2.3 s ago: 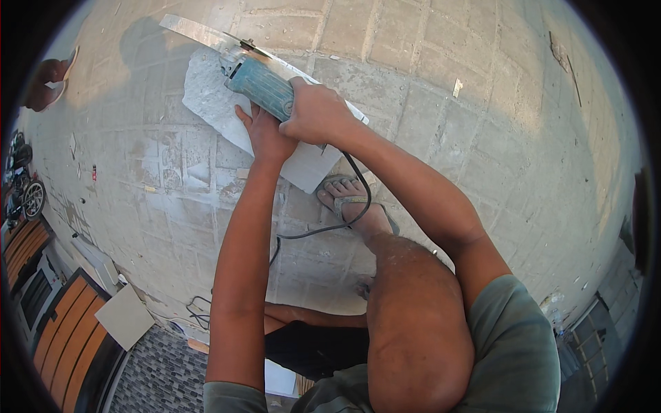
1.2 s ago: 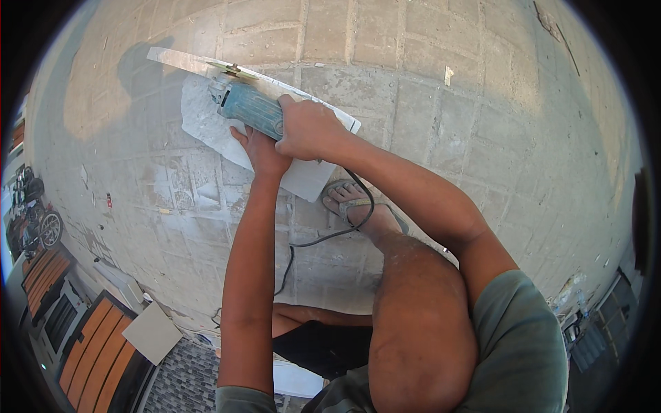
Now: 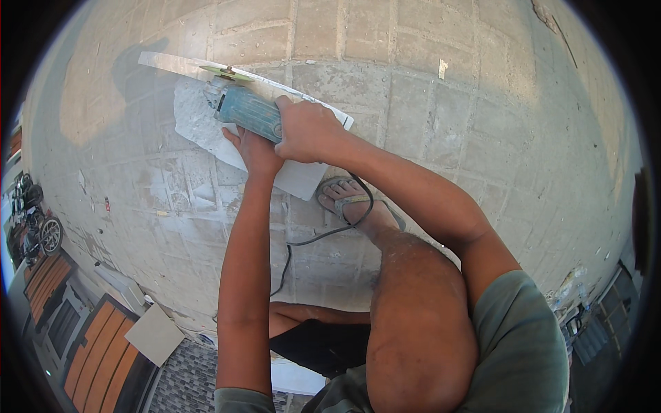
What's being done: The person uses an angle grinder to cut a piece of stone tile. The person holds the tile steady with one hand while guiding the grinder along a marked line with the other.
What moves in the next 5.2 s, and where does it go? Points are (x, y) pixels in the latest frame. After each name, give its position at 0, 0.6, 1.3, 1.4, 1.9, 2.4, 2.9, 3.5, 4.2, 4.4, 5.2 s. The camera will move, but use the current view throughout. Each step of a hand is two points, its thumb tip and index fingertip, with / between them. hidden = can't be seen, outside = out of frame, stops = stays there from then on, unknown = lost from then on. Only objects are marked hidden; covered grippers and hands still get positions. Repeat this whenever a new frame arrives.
teal angle grinder: (246, 110) (248, 113) (245, 111) (245, 112) (251, 113) (255, 114) (256, 115) (255, 114) (259, 116) (267, 119) (266, 118)
right hand: (286, 147)/(288, 112) (289, 151)/(293, 118) (283, 147)/(287, 117) (285, 148)/(290, 116) (292, 149)/(296, 118) (296, 153)/(299, 122) (298, 154)/(302, 124) (296, 153)/(299, 122) (303, 157)/(305, 123) (310, 158)/(311, 127) (310, 159)/(311, 123)

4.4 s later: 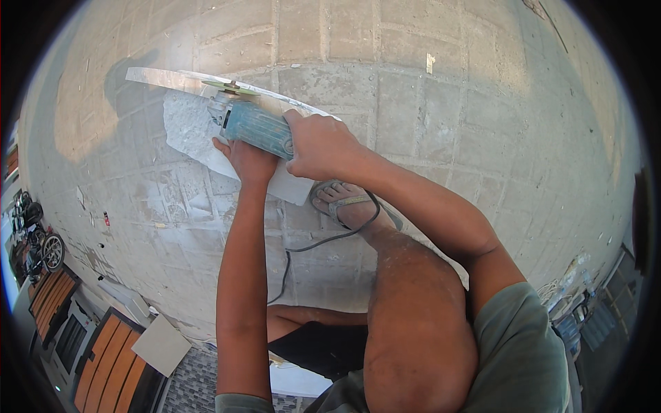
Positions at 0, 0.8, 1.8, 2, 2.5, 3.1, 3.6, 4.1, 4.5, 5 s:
teal angle grinder: (254, 126) (254, 125) (260, 128) (260, 128) (262, 128) (263, 128) (269, 131) stops
right hand: (300, 162)/(299, 131) (300, 164)/(299, 127) (304, 166)/(302, 127) (307, 165)/(305, 132) (308, 166)/(305, 128) (309, 167)/(305, 128) (315, 169)/(312, 131) (311, 168)/(309, 132) (315, 171)/(313, 136) (314, 168)/(313, 137)

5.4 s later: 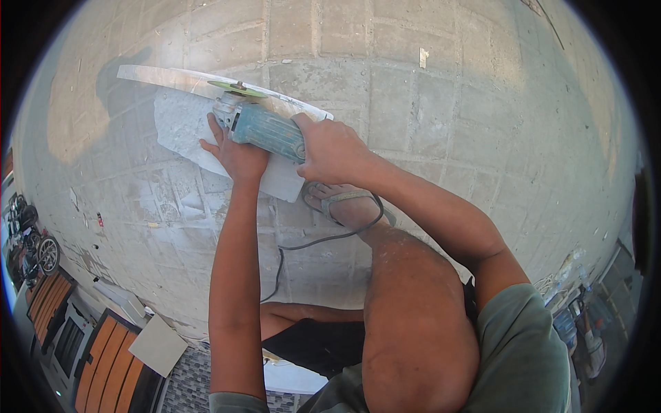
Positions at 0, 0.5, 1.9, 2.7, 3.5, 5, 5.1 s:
teal angle grinder: (262, 129) (265, 131) (270, 132) (280, 136) (280, 137) (290, 140) (290, 140)
right hand: (308, 167)/(305, 129) (311, 169)/(308, 131) (317, 171)/(312, 132) (324, 178)/(320, 132) (325, 179)/(322, 134) (335, 183)/(332, 146) (335, 184)/(332, 146)

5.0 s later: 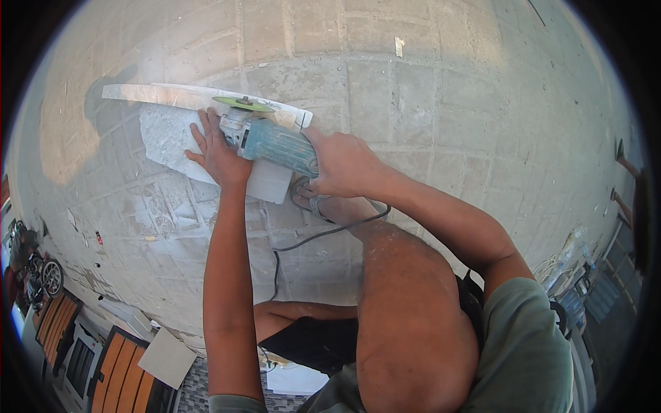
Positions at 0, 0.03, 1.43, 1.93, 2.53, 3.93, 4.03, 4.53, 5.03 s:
teal angle grinder: (271, 142) (270, 142) (283, 147) (283, 148) (290, 150) (294, 151) stops
right hand: (319, 181)/(313, 144) (319, 181)/(314, 144) (327, 188)/(324, 147) (323, 189)/(326, 148) (332, 188)/(327, 146) (336, 188)/(334, 151) (338, 189)/(333, 149) stops

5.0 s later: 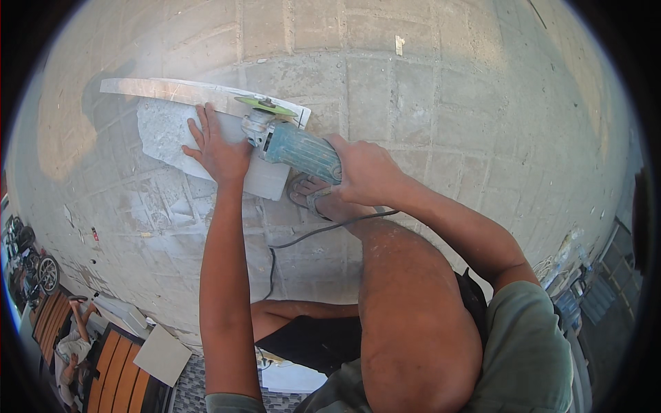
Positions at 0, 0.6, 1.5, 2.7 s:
teal angle grinder: (293, 148) (296, 150) (300, 151) (381, 101)
left hand: (248, 136)/(209, 104) (249, 134)/(209, 105) (251, 132)/(209, 104) (268, 119)/(212, 102)
right hand: (335, 185)/(330, 144) (335, 192)/(333, 148) (342, 190)/(334, 146) (387, 157)/(394, 118)

